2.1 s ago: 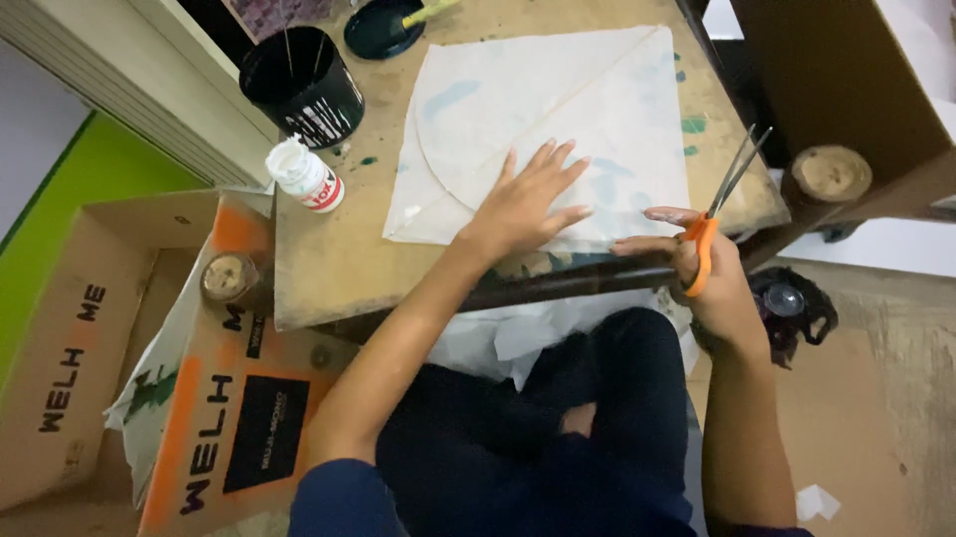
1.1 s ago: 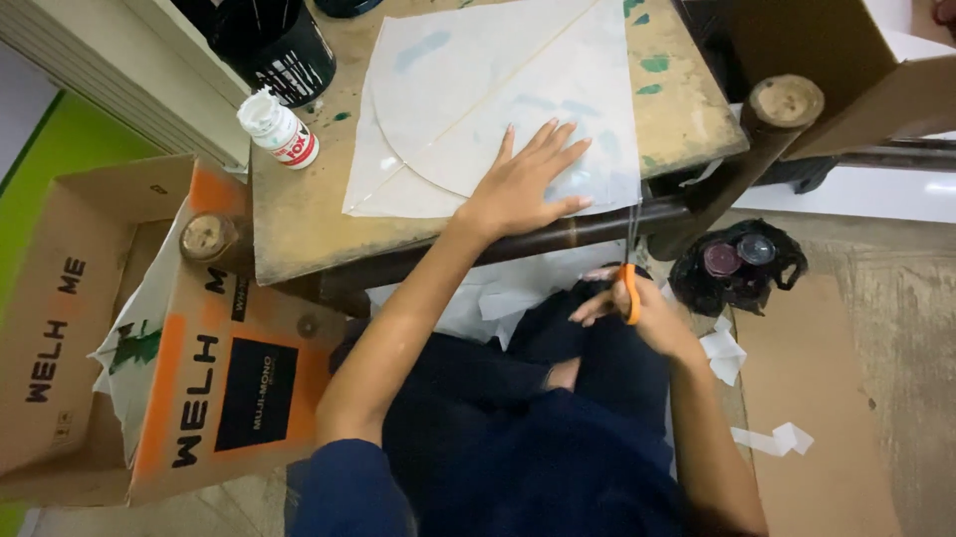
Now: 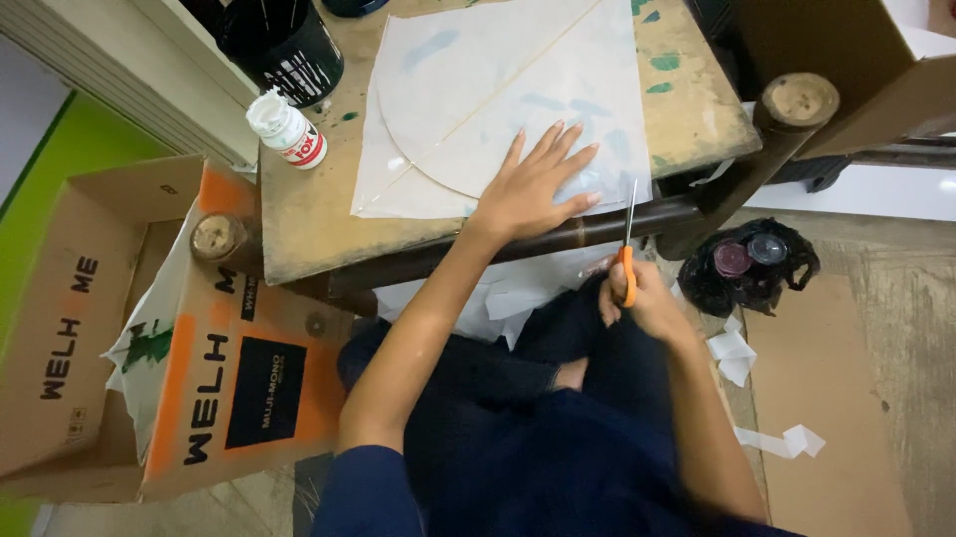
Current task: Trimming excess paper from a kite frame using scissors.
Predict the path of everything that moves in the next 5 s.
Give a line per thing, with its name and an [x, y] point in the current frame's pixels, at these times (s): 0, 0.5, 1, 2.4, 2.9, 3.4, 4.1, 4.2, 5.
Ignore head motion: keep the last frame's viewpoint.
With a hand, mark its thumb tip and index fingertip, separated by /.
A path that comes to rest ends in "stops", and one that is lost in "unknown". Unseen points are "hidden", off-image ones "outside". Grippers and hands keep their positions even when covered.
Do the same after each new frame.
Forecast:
orange-handled scissors: [627, 245] [627, 242] [628, 242] [631, 231] [631, 227] stops
left hand: [599, 198]/[598, 153] [598, 199]/[597, 153] [598, 199]/[597, 152] [598, 196]/[597, 152] [598, 197]/[597, 152] [597, 197]/[595, 153] [595, 207]/[594, 159] [594, 210]/[595, 161] [581, 168]/[584, 124]
right hand: [607, 265]/[609, 294] [607, 266]/[608, 284] [606, 270]/[617, 292] [612, 252]/[623, 285] [610, 255]/[625, 284] [608, 251]/[624, 284] [606, 247]/[623, 282] stops

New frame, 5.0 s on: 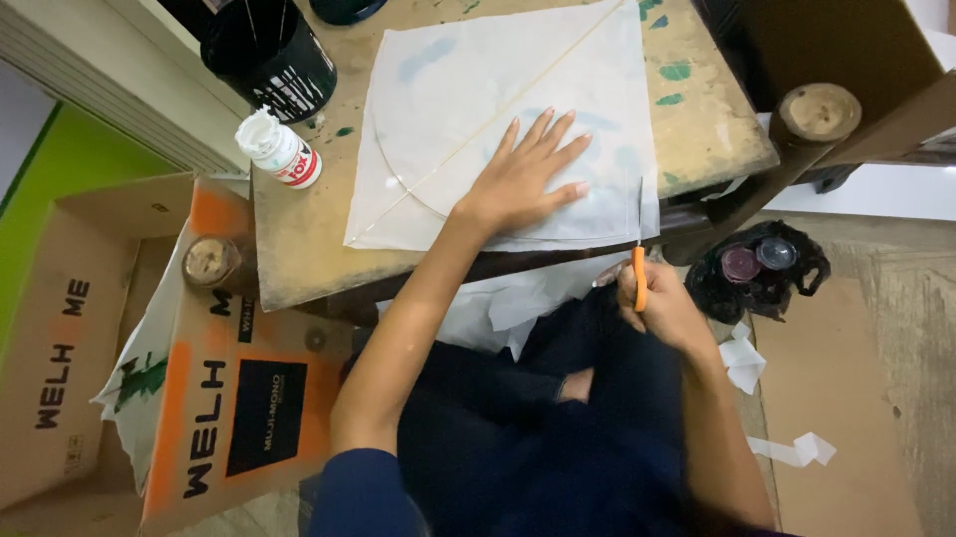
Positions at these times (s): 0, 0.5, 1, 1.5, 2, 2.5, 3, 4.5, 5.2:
white paper kite with bamboo frame: [505, 125] [504, 124] [505, 127] [505, 126] [505, 127] [503, 139] [504, 139] [502, 149] [500, 159]
left hand: [588, 189]/[590, 141] [587, 194]/[589, 143] [589, 199]/[589, 147] [590, 200]/[589, 146] [591, 201]/[590, 147] [591, 232]/[587, 159] [588, 251]/[588, 160] [592, 251]/[590, 172] [584, 257]/[590, 173]
right hand: [612, 268]/[630, 305] [630, 269]/[614, 285] [628, 264]/[626, 295] [627, 267]/[632, 303] [622, 262]/[628, 302] [624, 269]/[630, 309] [628, 271]/[628, 309] [623, 273]/[635, 308] [625, 274]/[634, 315]

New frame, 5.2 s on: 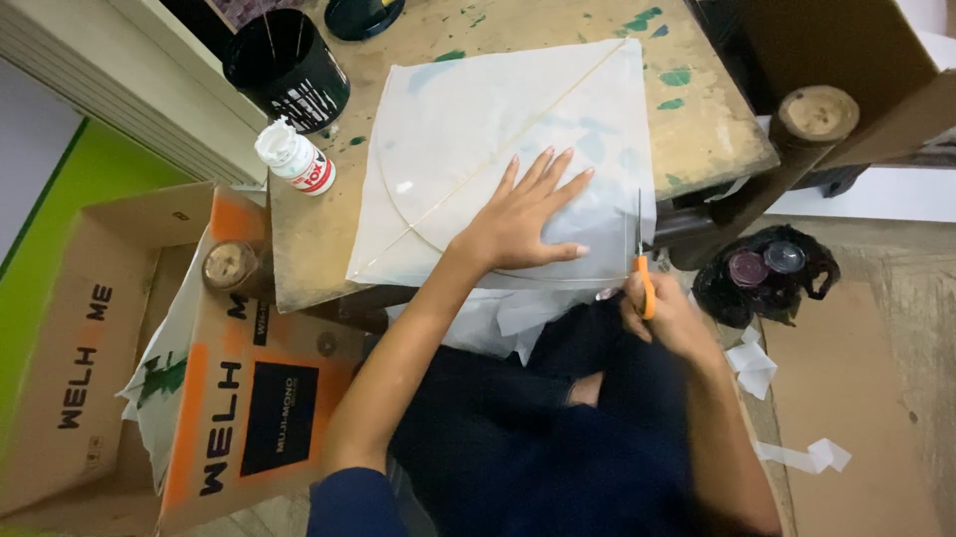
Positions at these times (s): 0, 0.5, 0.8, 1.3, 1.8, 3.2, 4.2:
left hand: [587, 256]/[592, 175] [577, 264]/[607, 181] [592, 240]/[592, 169] [589, 248]/[590, 183] [589, 257]/[592, 187] [596, 251]/[596, 183] [589, 232]/[589, 179]

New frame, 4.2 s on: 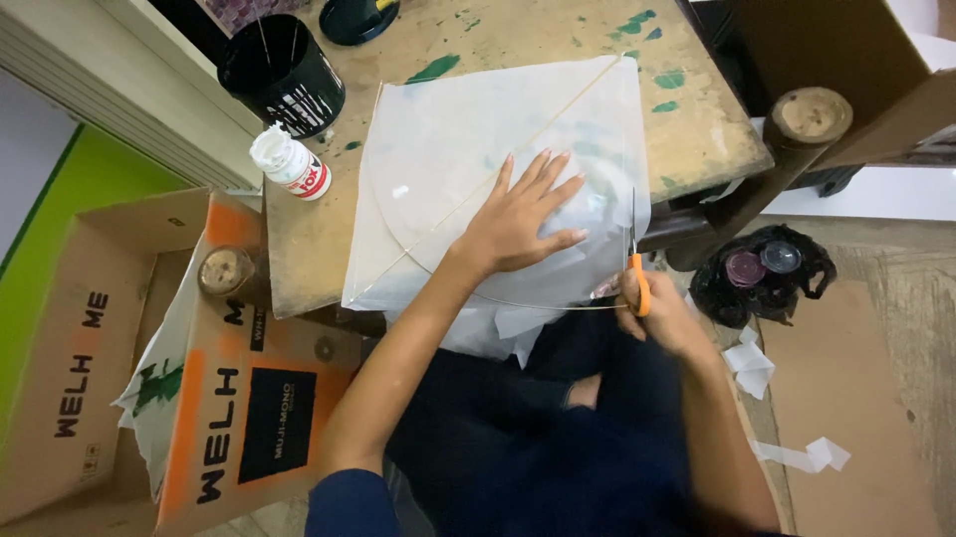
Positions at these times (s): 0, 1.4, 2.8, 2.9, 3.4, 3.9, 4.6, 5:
white paper kite with bamboo frame: [499, 182] [499, 196] [498, 204] [496, 207] [498, 208] [497, 212] stops
left hand: [585, 236]/[585, 182] [585, 255]/[585, 194] [594, 270]/[595, 190] [596, 267]/[596, 191] [592, 254]/[591, 193] [593, 258]/[592, 197] [594, 266]/[595, 200] [594, 271]/[596, 206]

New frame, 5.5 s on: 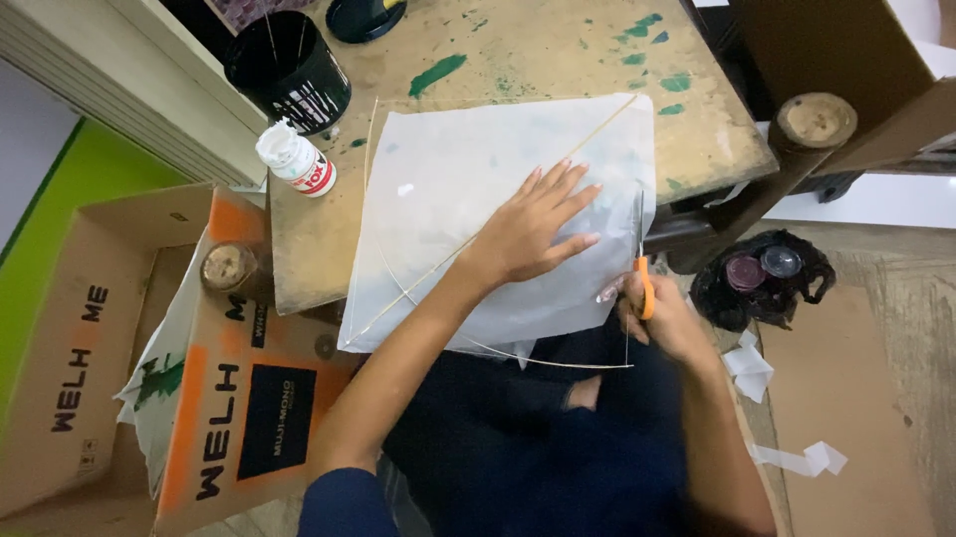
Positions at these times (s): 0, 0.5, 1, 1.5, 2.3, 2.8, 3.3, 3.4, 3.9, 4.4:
white paper kite with bamboo frame: [503, 218] [500, 229] [503, 228] [501, 226] [498, 226] [497, 228] [497, 231] stops
left hand: [597, 241]/[601, 189] [597, 267]/[600, 203] [596, 266]/[609, 197] [589, 250]/[590, 191] [590, 260]/[593, 198] stops
right hand: [631, 274]/[623, 299] [631, 280]/[639, 318] [633, 281]/[636, 320] [630, 274]/[621, 303] [622, 278]/[630, 310] [624, 268]/[629, 310] [627, 273]/[636, 312] [623, 280]/[632, 311] [623, 282]/[635, 313] [632, 284]/[642, 313]

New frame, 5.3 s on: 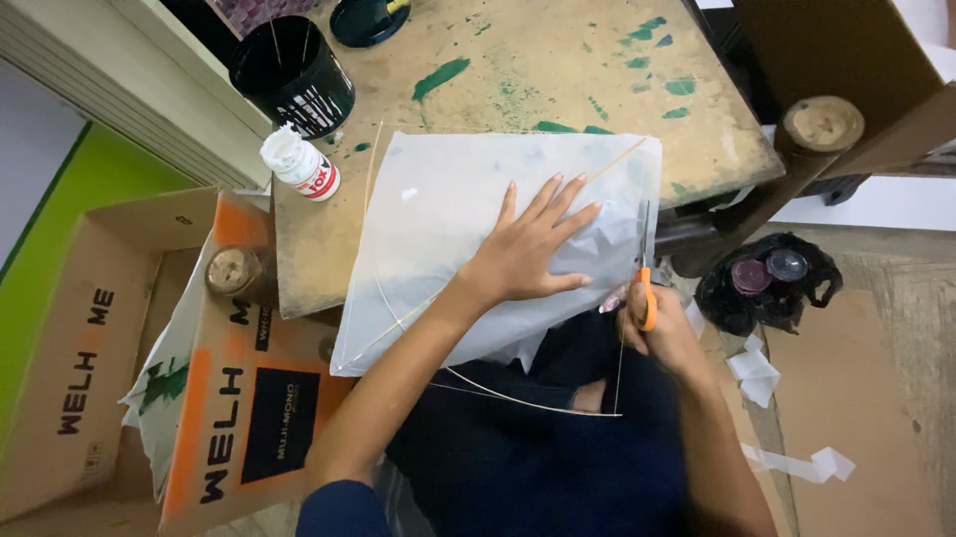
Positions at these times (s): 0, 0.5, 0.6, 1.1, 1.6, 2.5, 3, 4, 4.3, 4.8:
white paper kite with bamboo frame: [502, 245] [502, 246] [502, 247] [501, 249] [499, 250] [501, 256] [501, 261] stops

